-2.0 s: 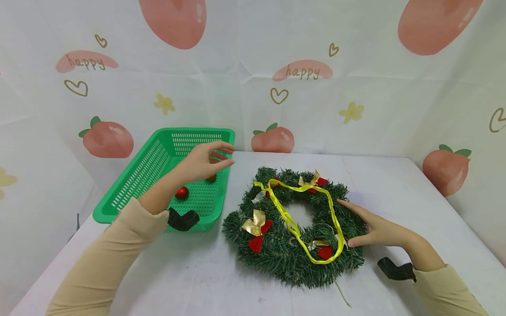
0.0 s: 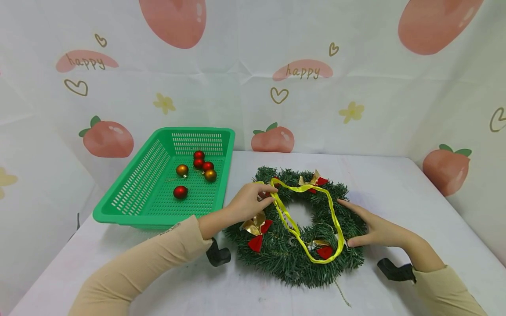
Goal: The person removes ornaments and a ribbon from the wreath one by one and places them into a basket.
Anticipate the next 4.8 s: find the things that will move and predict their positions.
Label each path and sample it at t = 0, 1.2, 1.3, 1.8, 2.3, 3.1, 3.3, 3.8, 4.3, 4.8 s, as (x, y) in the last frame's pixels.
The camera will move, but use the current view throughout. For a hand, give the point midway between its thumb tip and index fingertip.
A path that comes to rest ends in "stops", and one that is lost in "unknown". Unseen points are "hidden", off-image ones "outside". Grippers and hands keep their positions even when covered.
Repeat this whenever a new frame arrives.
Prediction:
yellow ribbon: (296, 226) (298, 204) (298, 203) (297, 185) (281, 176) (272, 161) (266, 159) (252, 152) (239, 141) (228, 133)
left hand: (275, 198) (271, 176) (271, 173) (270, 157) (266, 143) (250, 121) (245, 116) (234, 104) (221, 92) (203, 80)

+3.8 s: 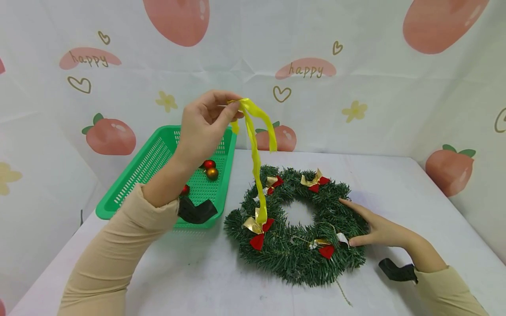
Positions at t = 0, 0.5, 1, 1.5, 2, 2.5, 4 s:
yellow ribbon: (255, 151) (241, 140) (230, 131) (208, 123) (193, 123) (198, 138) (200, 167)
left hand: (237, 102) (224, 90) (206, 78) (183, 71) (169, 80) (178, 101) unknown

